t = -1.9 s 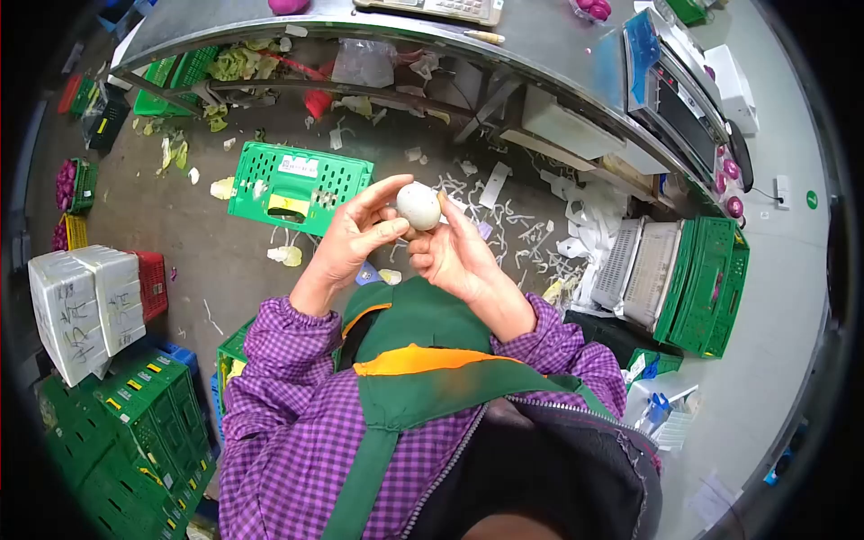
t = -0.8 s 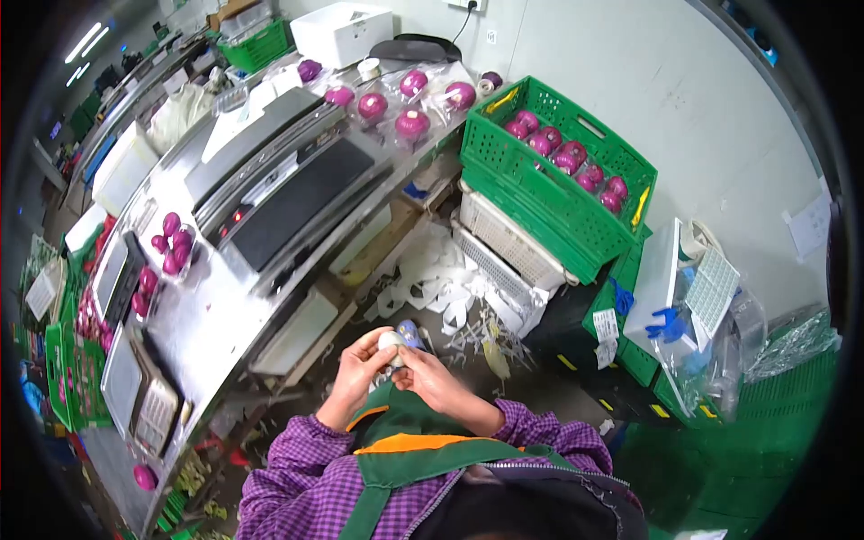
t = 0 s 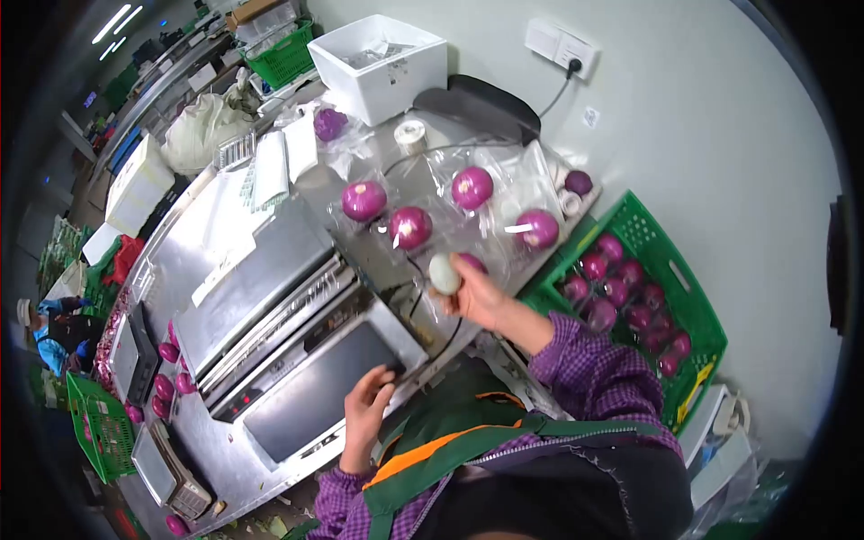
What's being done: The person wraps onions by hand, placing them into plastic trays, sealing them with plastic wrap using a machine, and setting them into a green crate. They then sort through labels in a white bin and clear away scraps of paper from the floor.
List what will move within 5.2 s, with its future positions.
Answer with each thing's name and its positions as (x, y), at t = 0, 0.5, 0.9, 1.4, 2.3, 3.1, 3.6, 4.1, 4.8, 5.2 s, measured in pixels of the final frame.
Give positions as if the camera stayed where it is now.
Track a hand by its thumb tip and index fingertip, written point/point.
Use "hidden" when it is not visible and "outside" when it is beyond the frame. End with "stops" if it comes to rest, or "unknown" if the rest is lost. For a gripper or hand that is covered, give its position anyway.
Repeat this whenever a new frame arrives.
pale egg: (444, 274) (492, 90) (484, 102) (479, 103) hidden hidden hidden hidden hidden hidden
left hand: (392, 388)/(383, 368) (421, 305)/(415, 296) (427, 272)/(420, 266) (428, 275)/(421, 270) (403, 475)/(402, 477) (395, 482)/(397, 485) (407, 406)/(410, 408) (444, 432)/(448, 426) (248, 433)/(258, 434) (197, 402)/(197, 403)
right hand: (455, 258)/(431, 275) (490, 84)/(488, 94) (479, 104)/(489, 104) (479, 97)/(487, 87) (311, 392)/(312, 395) (370, 440)/(364, 437) (468, 282)/(468, 273) (472, 349)/(472, 338) (202, 401)/(206, 404) (163, 401)/(165, 399)

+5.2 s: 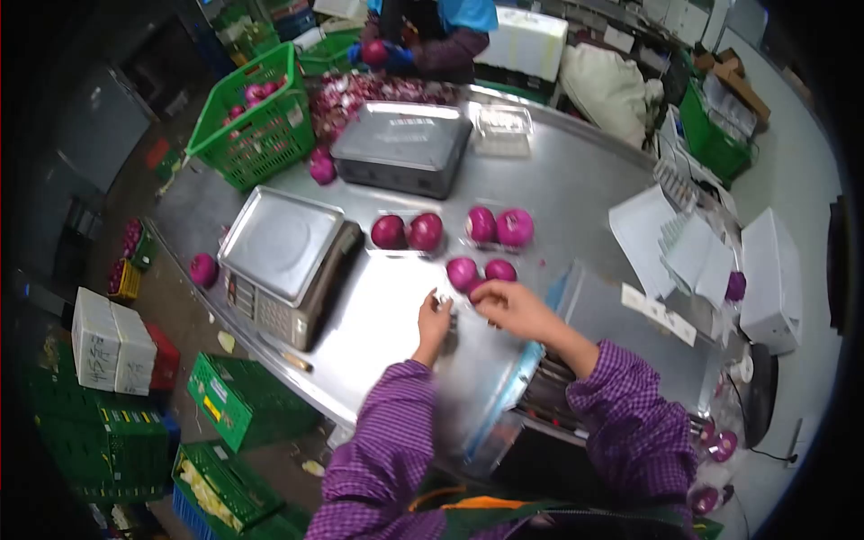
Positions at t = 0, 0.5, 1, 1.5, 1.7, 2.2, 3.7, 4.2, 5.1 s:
clear tray with three red onions: (481, 279) (417, 351) (404, 360) (647, 361) (671, 372) (676, 376) (608, 482) (574, 504) outside
clear plastic wrap: hidden hidden hidden hidden hidden (651, 423) (640, 450) (619, 505) hidden
left hand: (448, 301)/(437, 291) (378, 321)/(374, 310) (376, 378)/(376, 374) (623, 342)/(622, 327) (658, 352)/(655, 340) (600, 409)/(593, 403) (609, 448)/(597, 462) (531, 498)/(530, 509) (577, 511)/(568, 510)
right hand: (482, 308)/(477, 300) (420, 303)/(420, 289) (432, 328)/(433, 323) (681, 372)/(681, 366) (698, 385)/(696, 380) (682, 444)/(690, 445) (656, 476)/(635, 475) (627, 513)/(616, 518) outside/(581, 534)

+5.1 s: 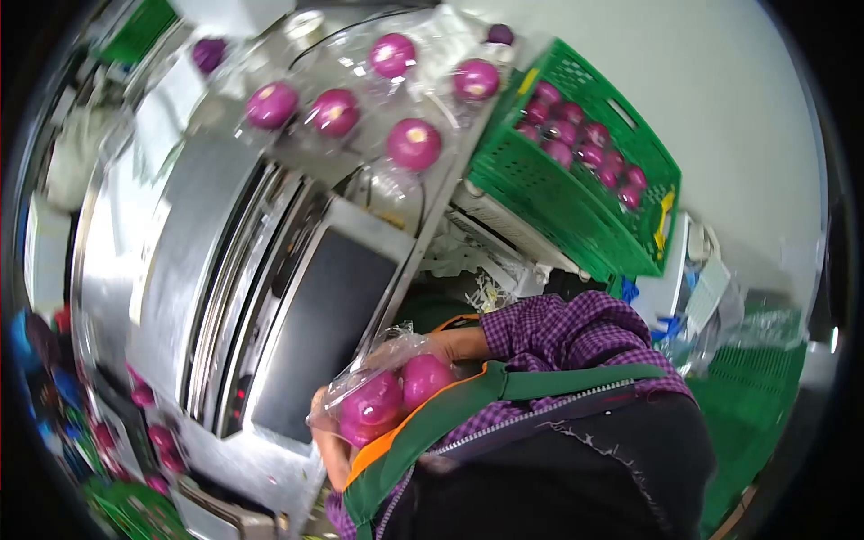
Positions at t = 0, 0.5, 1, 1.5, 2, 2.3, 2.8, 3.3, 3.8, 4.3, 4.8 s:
clear tray with three red onions: (389, 396) (459, 224) (591, 188) (612, 173) hidden hidden hidden hidden hidden hidden hidden
clear tray with two bright purple onions: (139, 387) (139, 387) (139, 387) (139, 387) (139, 387) (139, 384) (106, 386) (167, 276) (168, 271) (168, 271) (189, 291)
clear plastic wrap: hidden hidden hidden hidden hidden hidden hidden hidden (217, 309) (94, 326) (184, 292)
left hand: (327, 396)/(341, 384) (408, 252)/(423, 237) (486, 241)/(479, 231) (426, 267)/(420, 258) (168, 437)/(166, 429) (147, 415)/(156, 416) (113, 414)/(116, 413) (154, 321)/(149, 314) (206, 373)/(195, 370) (65, 394)/(83, 402) (147, 331)/(174, 318)
right hand: (392, 389)/(368, 387) (542, 205)/(497, 180) (619, 172)/(600, 173) (597, 159)/(593, 154) (136, 271)/(137, 272) (114, 367)/(115, 352) (102, 381)/(92, 359) (167, 255)/(160, 218) (242, 235)/(247, 223) (78, 171)/(73, 182) (169, 225)/(196, 243)

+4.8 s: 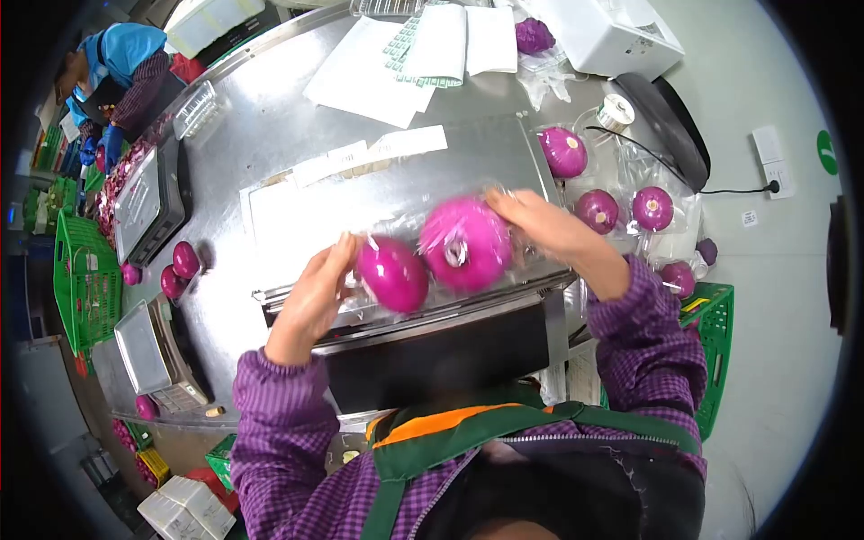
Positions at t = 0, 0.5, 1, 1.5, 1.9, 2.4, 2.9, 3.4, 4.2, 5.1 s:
clear tray with two bright purple onions: (432, 256) (461, 392) (460, 410) (466, 445) (513, 396) (684, 416) hidden hidden hidden hidden
clear tray with two dark red onions: (180, 271) (180, 271) (180, 271) (180, 271) (180, 271) (180, 271) (180, 271) (180, 271) (190, 273) (423, 208)
clear plastic wrap: (432, 256) (463, 375) (502, 394) hidden hidden hidden hidden hidden hidden (439, 288)
left hand: (349, 239)/(374, 247) (398, 376)/(418, 384) (366, 424)/(372, 435) (442, 422)/(449, 413) (466, 375)/(483, 369) (624, 403)/(621, 385) (588, 384)/(583, 369) (237, 329)/(239, 319) (201, 308)/(193, 297) (338, 305)/(326, 294)
right hand: (490, 200)/(480, 230) (511, 359)/(498, 371) (556, 370)/(546, 383) (475, 413)/(467, 415) (557, 415)/(545, 390) (697, 428)/(689, 416) (643, 427)/(644, 425) (621, 216)/(615, 197) (179, 263)/(186, 236) (538, 261)/(551, 248)

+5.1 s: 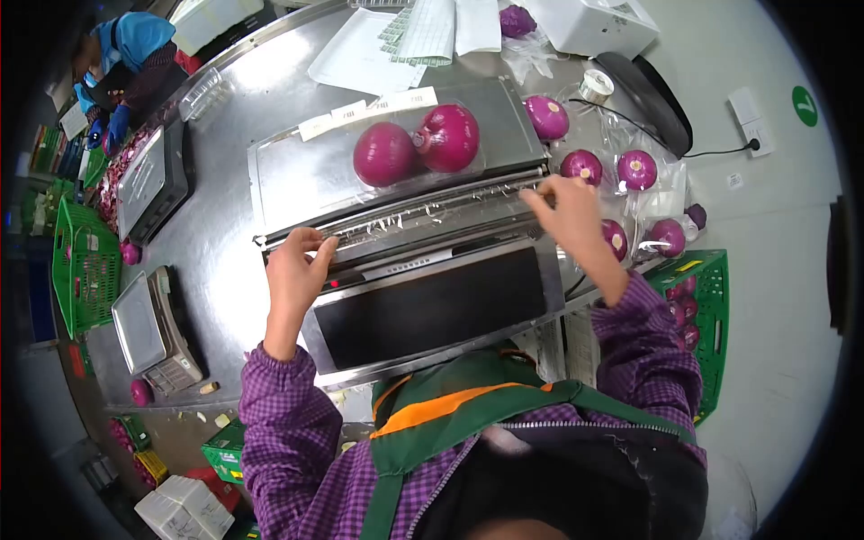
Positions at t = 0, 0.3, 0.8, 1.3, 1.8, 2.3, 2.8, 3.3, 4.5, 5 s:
clear tray with two dark red onions: (416, 147) (416, 147) (416, 147) (447, 272) (458, 340) (458, 357) (467, 390) (506, 381) hidden hidden
clear plastic wrap: (432, 216) (434, 255) (396, 116) (457, 251) (463, 323) (508, 342) hidden hidden hidden hidden
left hand: (336, 237)/(325, 229) (347, 296)/(338, 267) (320, 81)/(329, 87) (363, 249)/(383, 264) (390, 342)/(409, 355) (342, 376)/(350, 386) (450, 381)/(460, 376) (417, 354)/(452, 350) unknown
right hand: (524, 191)/(535, 181) (537, 216)/(532, 216) (452, 48)/(442, 46) (499, 196)/(483, 227) (515, 308)/(502, 331) (568, 315)/(557, 327) (478, 370)/(472, 374) (584, 351)/(536, 350) unknown

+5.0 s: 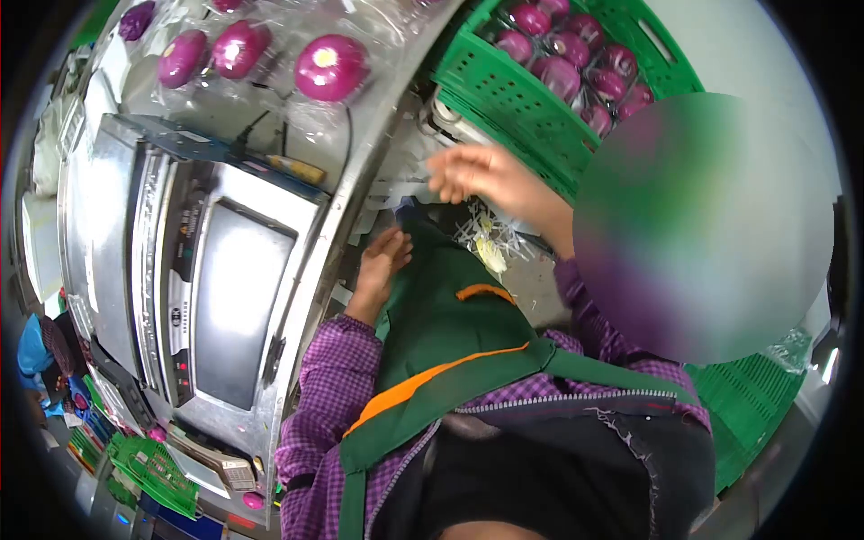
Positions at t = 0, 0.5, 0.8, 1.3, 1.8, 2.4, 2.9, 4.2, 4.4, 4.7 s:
left hand: (400, 236)/(401, 230) (430, 320)/(423, 314) (459, 320)/(448, 312) (467, 326)/(459, 320) (422, 361)/(417, 353) (380, 341)/(383, 335) (490, 311)/(483, 301) (257, 252)/(245, 243) (256, 248)/(242, 240) (261, 246)/(252, 241)
right hand: (447, 172)/(428, 171) (434, 301)/(428, 293) (488, 286)/(482, 280) (492, 306)/(484, 303) (420, 380)/(418, 375) (526, 328)/(527, 325) (576, 290)/(571, 287) (158, 52)/(159, 58) (147, 66)/(149, 72) (133, 68)/(137, 74)

